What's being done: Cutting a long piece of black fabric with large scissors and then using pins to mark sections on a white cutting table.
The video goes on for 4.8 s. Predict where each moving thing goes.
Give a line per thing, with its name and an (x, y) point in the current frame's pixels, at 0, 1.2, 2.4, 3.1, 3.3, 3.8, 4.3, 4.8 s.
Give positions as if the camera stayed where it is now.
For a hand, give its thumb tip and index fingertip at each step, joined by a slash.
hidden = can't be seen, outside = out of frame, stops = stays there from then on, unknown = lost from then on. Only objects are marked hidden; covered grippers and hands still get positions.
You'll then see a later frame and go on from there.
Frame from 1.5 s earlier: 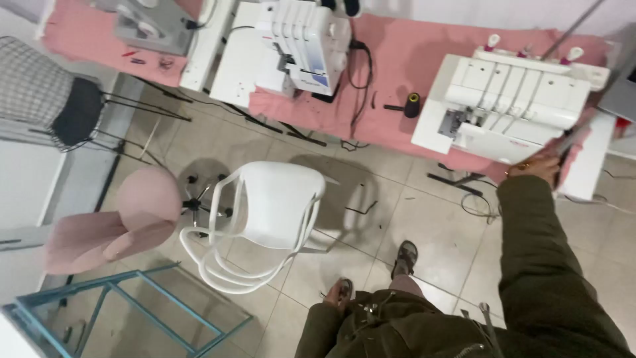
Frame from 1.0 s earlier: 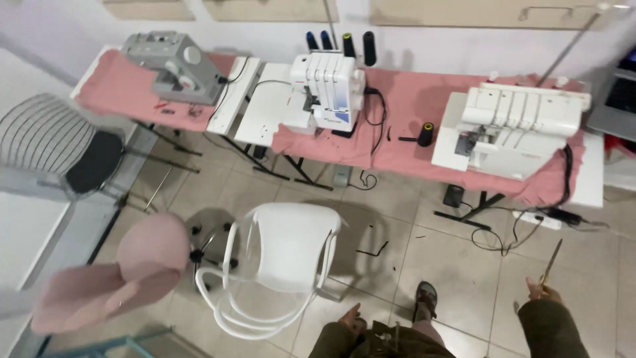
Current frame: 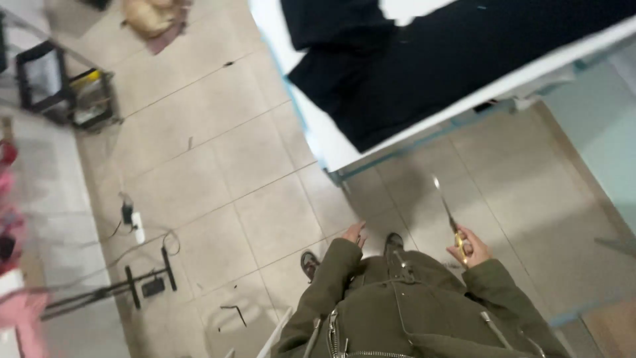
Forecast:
gold-handled scissors: (453, 227) outside outside outside outside outside outside outside
long black fabric garment: (437, 60) (476, 40) (410, 21) (467, 21) (487, 22) (484, 33) (494, 31) (498, 40)
left hand: (364, 233)/(366, 218) (454, 64)/(422, 61) (500, 33)/(487, 7) (550, 24)/(528, 14) (570, 7)/(538, 4) outside outside outside
right hand: (448, 248)/(457, 226) outside outside outside outside outside outside outside

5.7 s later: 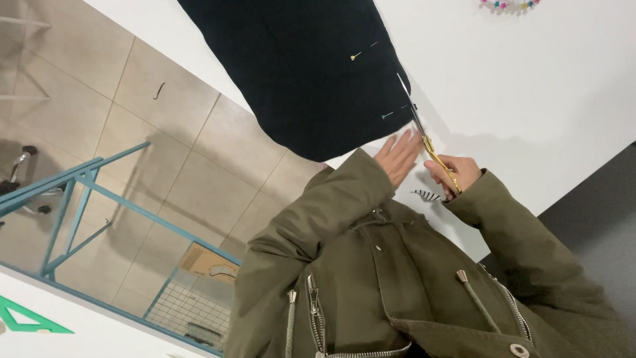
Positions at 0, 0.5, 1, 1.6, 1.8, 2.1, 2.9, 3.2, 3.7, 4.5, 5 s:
gold-handled scissors: (426, 142) (422, 153) (424, 147) (422, 144) (423, 143) (424, 136) (429, 123) (429, 117) (427, 99) (422, 82) (412, 69)
long black fabric garment: (298, 65) (294, 58) (299, 58) (296, 55) (296, 57) (297, 57) (298, 58) (300, 58) (304, 51) (302, 48) (298, 47)
left hand: (403, 163)/(421, 140) (394, 109)/(419, 96) (400, 117)/(407, 109) (402, 120)/(407, 119) (404, 121)/(408, 119) (403, 123)/(412, 127) (403, 129)/(417, 138) (409, 132)/(418, 140) (407, 159)/(420, 133) (408, 156)/(424, 141) (409, 160)/(421, 139)
right hand: (427, 163)/(434, 180) (426, 175)/(426, 192) (426, 175)/(427, 185) (428, 164)/(425, 178) (428, 162)/(425, 177) (428, 154)/(426, 166) (436, 140)/(438, 160) (438, 131)/(441, 153) (437, 117)/(441, 141) (432, 98)/(436, 125) (421, 87)/(426, 114)

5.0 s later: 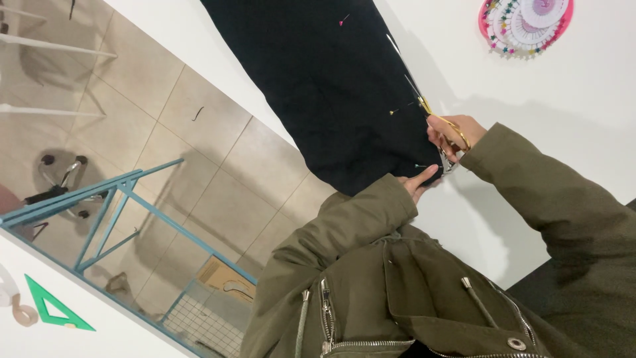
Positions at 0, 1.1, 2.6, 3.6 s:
gold-handled scissors: (422, 102) (410, 73) (395, 37) (402, 27)
left hand: (421, 187)/(433, 167) (428, 186)/(436, 173) (438, 172)/(422, 199) (441, 171)/(439, 188)
right hand: (430, 119)/(436, 143) (416, 84)/(420, 115) (400, 48)/(405, 83) (405, 35)/(412, 68)

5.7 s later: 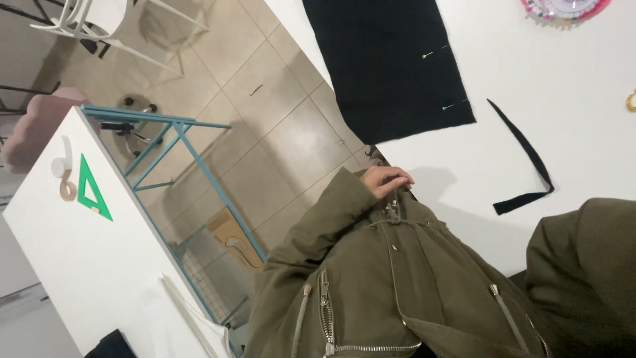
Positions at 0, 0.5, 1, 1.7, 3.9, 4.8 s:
long black fabric garment: (390, 60) (390, 60) (364, 46) (358, 11) (361, 18) outside
left hand: (406, 182)/(413, 183) (400, 184)/(407, 185) (358, 140)/(366, 125) (365, 131)/(382, 117) outside (388, 7)/outside

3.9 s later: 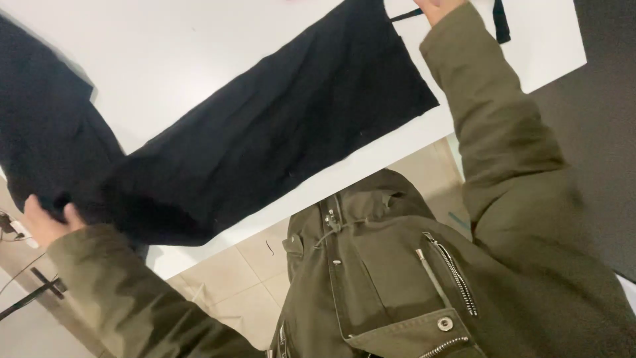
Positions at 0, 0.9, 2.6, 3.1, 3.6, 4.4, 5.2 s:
gold-handled scissors: hidden hidden hidden hidden hidden (484, 145) (471, 124)
long black fabric garment: (238, 139) (245, 115) (253, 131) (253, 131) (253, 131) (265, 133) (263, 134)
left hand: (79, 209)/(43, 195) (247, 116)/(228, 88) (354, 131)/(333, 117) (399, 124)/(386, 105) (396, 127)/(386, 117) (424, 102)/(426, 110) (430, 97)/(430, 114)

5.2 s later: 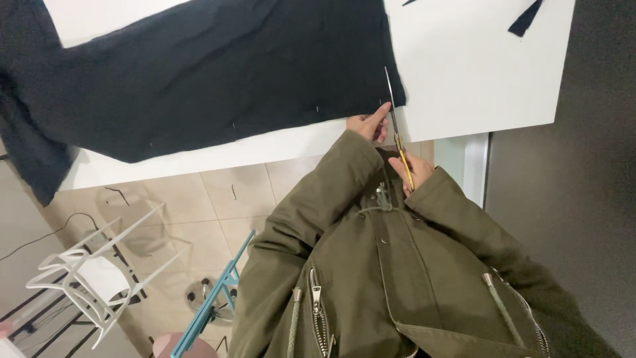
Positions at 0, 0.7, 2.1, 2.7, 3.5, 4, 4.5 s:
gold-handled scissors: (399, 145) (397, 134) (401, 138) (403, 139) (414, 163) (391, 133) (388, 130)
left hand: (388, 105)/(385, 122) (383, 106)/(386, 120) (382, 109)/(393, 119) (377, 107)/(391, 114) (371, 111)/(376, 98) (371, 117)/(376, 106) (371, 116)/(377, 105)
right hand: (392, 159)/(396, 169) (393, 148)/(399, 167) (404, 155)/(405, 178) (410, 157)/(408, 180) (417, 184)/(424, 204) (389, 147)/(390, 168) (383, 143)/(389, 165)

